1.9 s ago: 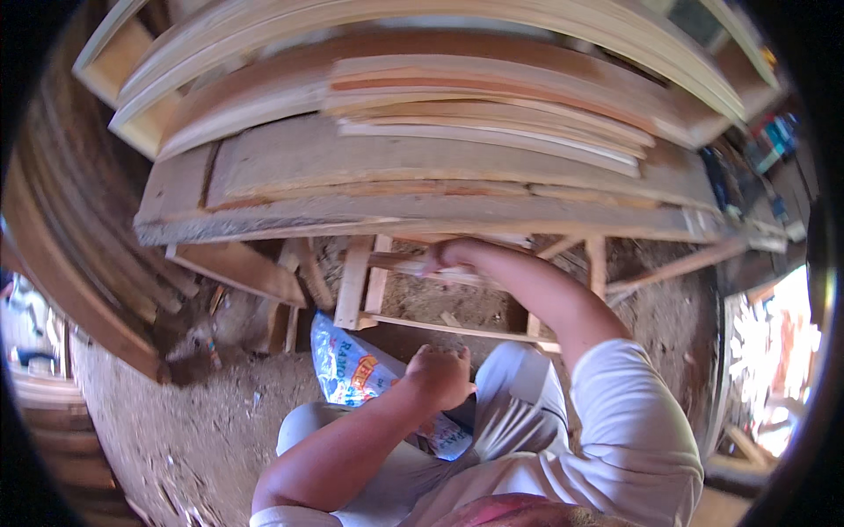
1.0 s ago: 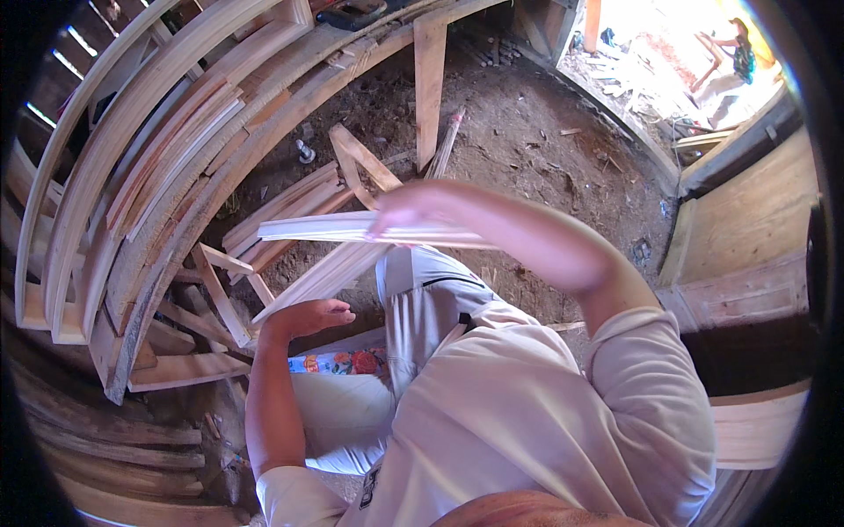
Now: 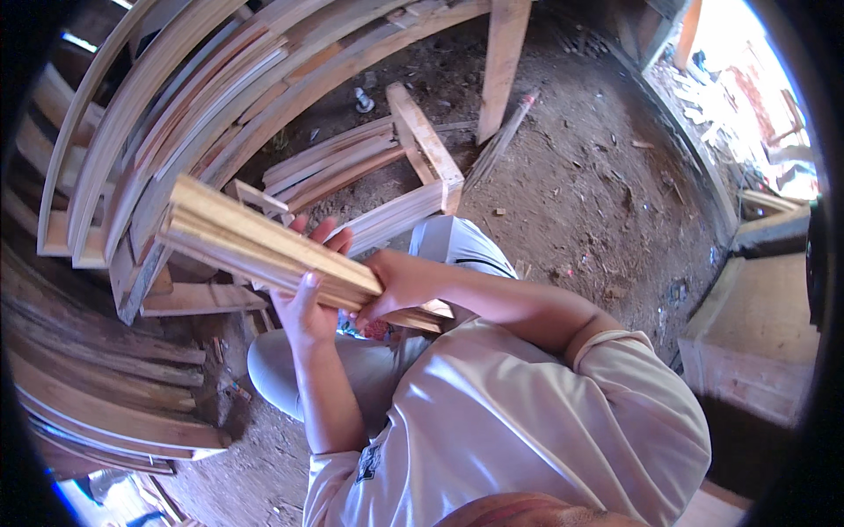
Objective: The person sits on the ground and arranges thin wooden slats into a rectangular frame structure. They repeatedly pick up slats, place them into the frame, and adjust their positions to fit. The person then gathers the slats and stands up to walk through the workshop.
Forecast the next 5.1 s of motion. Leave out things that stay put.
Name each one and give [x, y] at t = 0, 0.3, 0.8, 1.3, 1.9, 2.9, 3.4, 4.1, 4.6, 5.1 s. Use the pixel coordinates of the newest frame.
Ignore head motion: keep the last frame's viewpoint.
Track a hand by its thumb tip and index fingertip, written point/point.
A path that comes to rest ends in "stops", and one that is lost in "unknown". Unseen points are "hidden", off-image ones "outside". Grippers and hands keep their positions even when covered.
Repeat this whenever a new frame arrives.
bundle of thin wooden slats: [306, 263] [309, 231] [340, 212] [357, 222] [356, 215] [352, 216] [323, 212] [306, 258] [289, 273] [266, 288]
left hand: [314, 276]/[294, 220] [322, 247]/[319, 195] [321, 228]/[326, 197] [303, 215]/[311, 203] [306, 206]/[312, 196] [321, 203]/[321, 199] [312, 222]/[317, 212] [296, 243]/[296, 245] [272, 253]/[274, 255] [243, 270]/[252, 268]
right hand: [365, 326]/[358, 302] [372, 307]/[356, 279] [401, 281]/[384, 236] [438, 287]/[401, 240] [433, 272]/[408, 249] [429, 282]/[413, 267] [431, 298]/[410, 281] [431, 332]/[423, 309] [418, 322]/[411, 299] [389, 306]/[389, 273]

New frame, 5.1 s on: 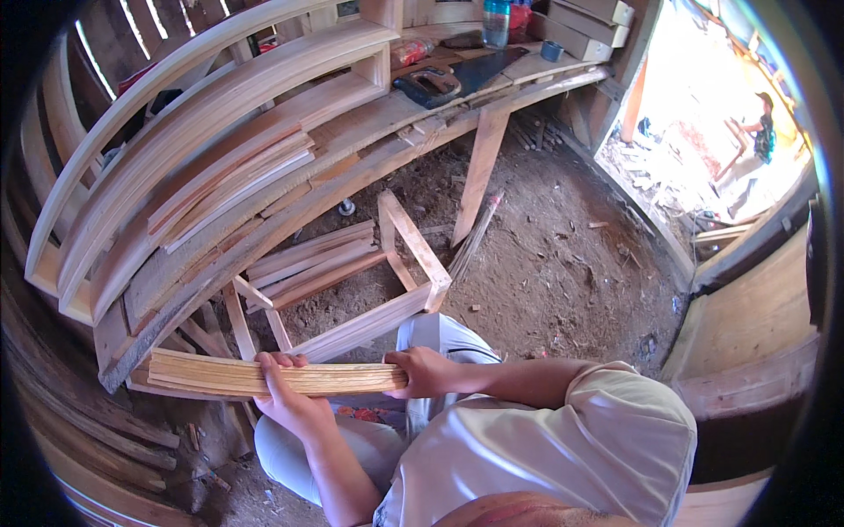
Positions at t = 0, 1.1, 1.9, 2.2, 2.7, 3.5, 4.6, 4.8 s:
bundle of thin wooden slats: [277, 378] [292, 364] [300, 369] [296, 375] [268, 398] [250, 387] [467, 394] [568, 477]
left hand: [263, 358]/[270, 357] [284, 341]/[282, 322] [283, 339]/[294, 347] [281, 346]/[295, 354] [281, 382]/[284, 384] [302, 393]/[270, 363] [460, 425]/[440, 408] [551, 504]/[544, 481]
right hand: [392, 396]/[389, 367] [380, 412]/[383, 389] [413, 399]/[411, 374] [418, 372]/[419, 360] [376, 399]/[367, 391] [638, 442]/[635, 446] outside outside

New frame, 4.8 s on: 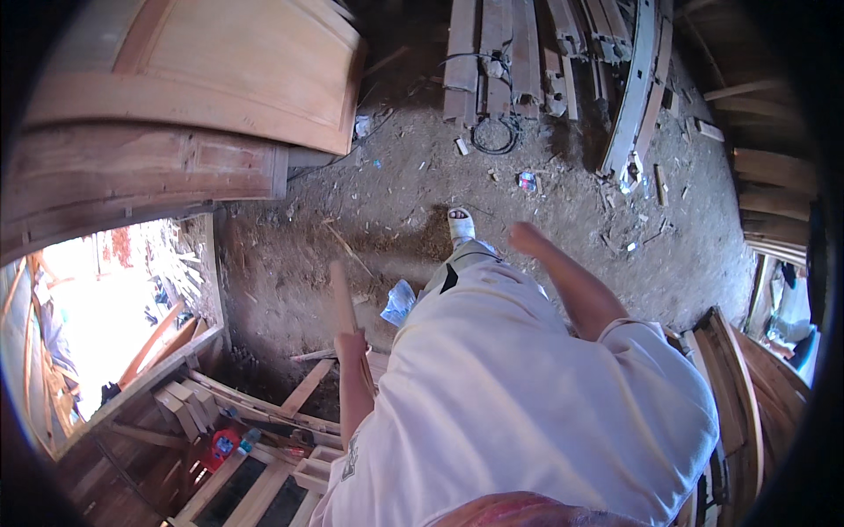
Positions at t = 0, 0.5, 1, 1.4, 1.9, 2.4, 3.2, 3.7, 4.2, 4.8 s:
bundle of thin wooden slats: [351, 336] [397, 241] [406, 238] [384, 234] [393, 233] [430, 225] [570, 239] [641, 227] [688, 266] [727, 262]
left hand: [363, 328]/[359, 339] [411, 238]/[404, 224] [380, 264]/[376, 220] [345, 270]/[344, 248] [339, 259]/[341, 236] [352, 230]/[359, 233] [530, 223]/[517, 218] [624, 194]/[612, 191] [684, 246]/[693, 242] [722, 240]/[722, 234]
right hand: [507, 239]/[513, 239] [433, 231]/[436, 221] [451, 231]/[452, 225] [427, 226]/[428, 218] [430, 243]/[432, 233] [477, 234]/[482, 225] [595, 275]/[608, 266] [653, 278]/[663, 273] [673, 312]/[676, 311] [720, 301]/[731, 297]

